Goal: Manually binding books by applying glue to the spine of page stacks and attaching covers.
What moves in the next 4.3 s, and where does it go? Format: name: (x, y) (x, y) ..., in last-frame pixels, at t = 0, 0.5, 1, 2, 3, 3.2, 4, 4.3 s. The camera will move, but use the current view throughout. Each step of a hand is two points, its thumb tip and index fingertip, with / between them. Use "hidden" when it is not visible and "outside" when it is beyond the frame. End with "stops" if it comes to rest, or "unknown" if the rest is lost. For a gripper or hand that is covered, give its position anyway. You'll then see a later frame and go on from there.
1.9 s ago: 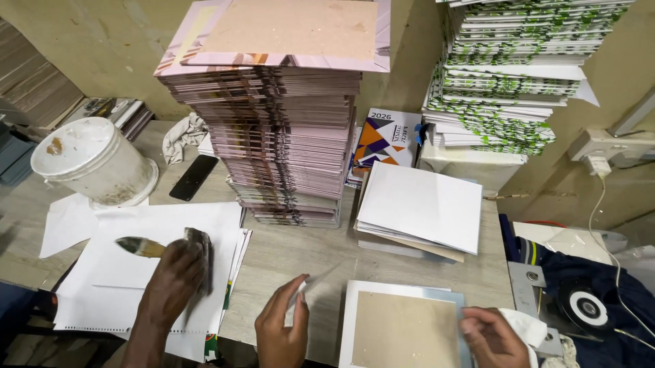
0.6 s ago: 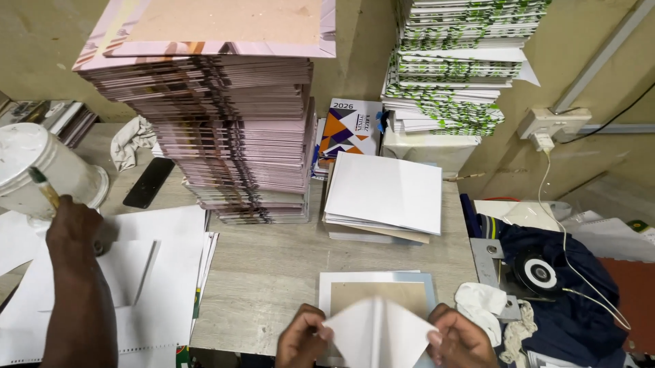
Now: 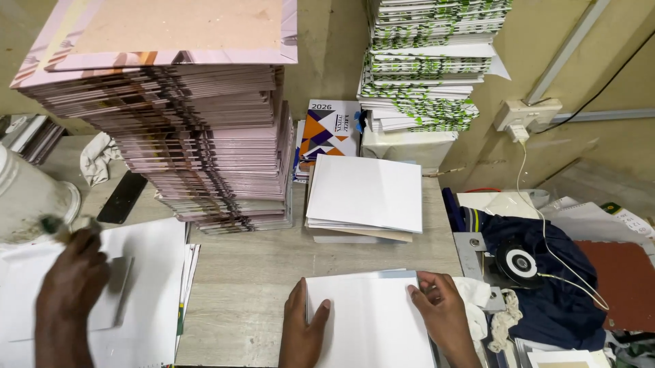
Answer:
white lining sheet: (368, 322) (365, 328) (371, 336) (391, 345) (367, 312) (363, 313) (351, 307) (366, 300)
blue and white printed cover board: (377, 317) (373, 322) (378, 333) (388, 349) (367, 312) (366, 311) (339, 304) (353, 300)
white wiping cloth: (473, 302) (473, 302) (473, 302) (473, 302) (473, 302) (473, 302) (360, 312) (314, 316)
left hand: (325, 301)/(300, 278) (312, 305)/(297, 281) (306, 322)/(300, 302) (327, 328)/(328, 316) (405, 310)/(382, 269) (418, 329)/(399, 285) (435, 349)/(422, 344) outside/(426, 355)
right hand: (411, 287)/(414, 278) (414, 292)/(423, 283) (431, 299)/(424, 291) (453, 298)/(448, 291) (413, 323)/(437, 328) (418, 343)/(433, 351) (350, 262)/(365, 263) (259, 362)/(288, 351)

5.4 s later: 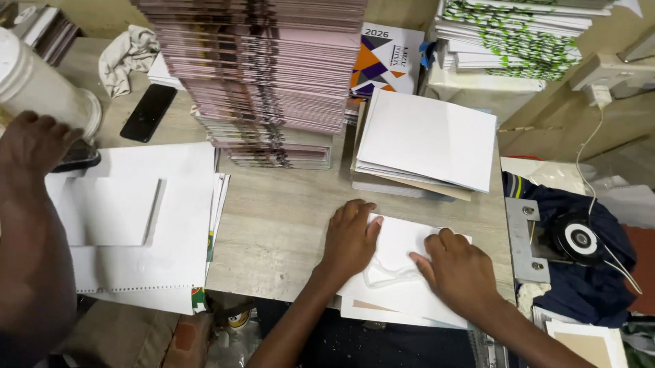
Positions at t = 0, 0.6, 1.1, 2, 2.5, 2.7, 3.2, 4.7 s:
white lining sheet: (407, 268) (409, 265) (411, 275) (416, 268) (413, 281) (413, 276) (422, 283) (400, 271)
blue and white printed cover board: (407, 268) (412, 268) (415, 275) (418, 269) (413, 281) (413, 276) (422, 283) (402, 272)
white wiping cloth: (394, 269) (367, 308) (535, 260) (407, 220) (477, 218) (478, 282) (510, 318) (435, 265)
left hand: (378, 221)/(374, 207) (382, 219)/(374, 227) (368, 230)/(366, 227) (353, 221)/(371, 225) (396, 239)/(368, 210) (408, 242)/(382, 209) (416, 253)/(396, 212) (338, 236)/(367, 223)
right hand: (413, 257)/(430, 250) (380, 314)/(385, 322) (511, 267)/(505, 254) (362, 244)/(369, 250) (456, 230)/(466, 244) (410, 285)/(420, 299) (503, 294)/(500, 307) (405, 280)/(401, 271)

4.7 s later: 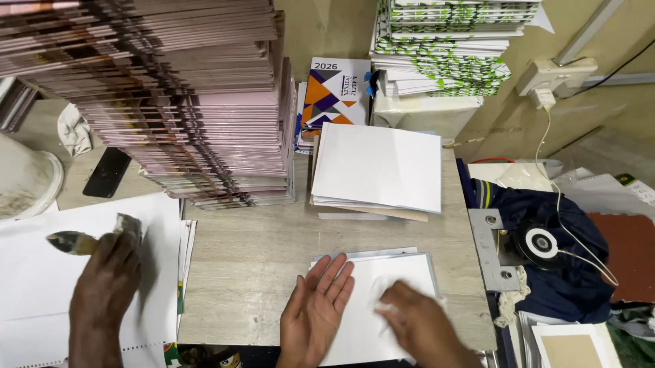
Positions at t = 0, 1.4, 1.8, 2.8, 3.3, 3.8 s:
white lining sheet: (370, 302) (373, 285) (385, 276) hidden hidden hidden
blue and white printed cover board: (372, 302) (373, 283) (385, 276) (387, 164) (388, 173) (393, 233)
stack of white-lined covers: (378, 169) (378, 169) (378, 169) (378, 169) (399, 196) (405, 210)
left hand: (300, 277)/(329, 259) (336, 291)/(312, 266) (340, 290)/(305, 247) (341, 189)/(321, 168) (340, 189)/(329, 167) (338, 246)/(309, 199)
right hand: (375, 310)/(371, 300) (418, 290)/(432, 270) (460, 272)/(471, 258) (436, 177)/(436, 168) (434, 191)/(429, 187) (442, 262)/(437, 238)

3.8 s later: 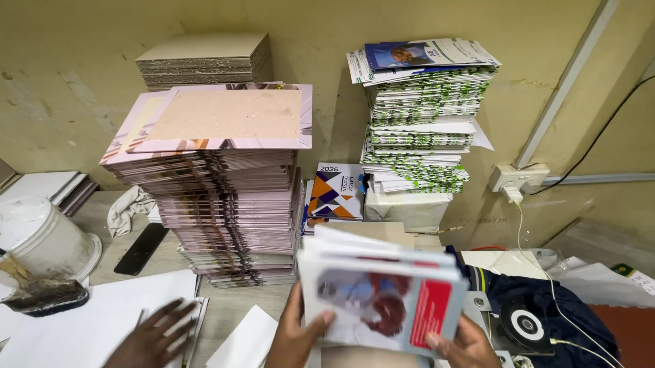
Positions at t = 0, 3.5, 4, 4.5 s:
stack of unlined cover boards: (363, 359) hidden hidden outside
left hand: (333, 311)/(311, 274) (142, 361)/(142, 351) unknown

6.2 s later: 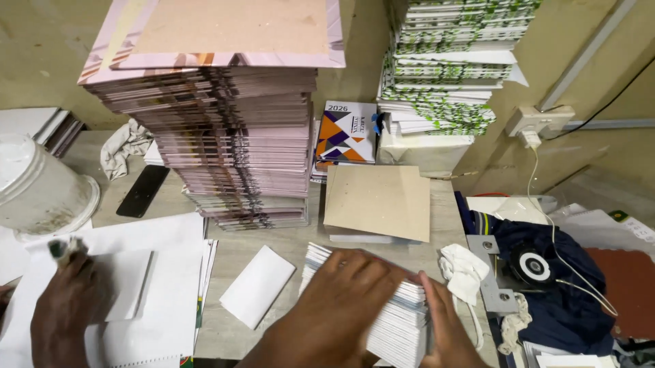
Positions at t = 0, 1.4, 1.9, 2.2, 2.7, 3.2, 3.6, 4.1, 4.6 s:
stack of unlined cover boards: (374, 307) (387, 313) (400, 311) (402, 310) (412, 306) (411, 323) (385, 308) (365, 309) (383, 314)
left hand: (374, 360)/(401, 274) (376, 360)/(369, 269) (379, 355)/(374, 281) (378, 350)/(370, 279) (416, 353)/(387, 285) outside/(372, 299) (364, 340)/(367, 278) (335, 344)/(302, 259) (349, 348)/(328, 285)
right hand: (394, 351)/(421, 275) (395, 364)/(393, 272) (427, 358)/(454, 266) (425, 348)/(455, 278) (384, 364)/(382, 269) outside/(381, 285) (406, 346)/(418, 277) (397, 342)/(408, 278) (419, 347)/(434, 276)

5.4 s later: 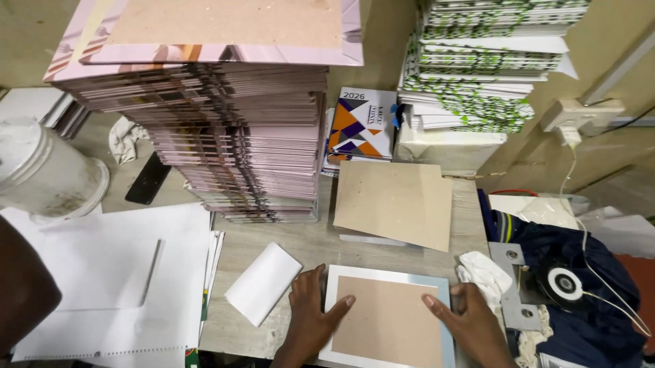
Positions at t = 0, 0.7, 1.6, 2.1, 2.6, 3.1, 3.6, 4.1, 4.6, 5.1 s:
stack of unlined cover boards: (387, 321) (394, 294) stops
white lining sheet: (263, 283) (279, 289) (393, 331) (389, 324) (385, 322) (383, 325) (382, 334) (393, 346) (400, 351) (403, 353)
blue and white printed cover board: (387, 318) (390, 318) (390, 318) (390, 318) (391, 319) (388, 319) (385, 328) (392, 339) (397, 343) (400, 346)
left hand: (351, 299)/(326, 268) (274, 257)/(276, 256) (340, 313)/(340, 327) (333, 278)/(331, 287) (341, 289)/(328, 268) (349, 299)/(320, 266) (329, 302)/(319, 275) (327, 314)/(328, 293) (332, 327)/(332, 299) (338, 328)/(342, 303)
right hand: (428, 295)/(451, 307) (496, 325)/(495, 329) (450, 345)/(454, 350) (447, 290)/(450, 297) (446, 297)/(446, 289) (444, 302)/(449, 283) (452, 313)/(457, 289) (470, 319)/(473, 340) (479, 323)/(479, 337) (485, 318)/(481, 330)

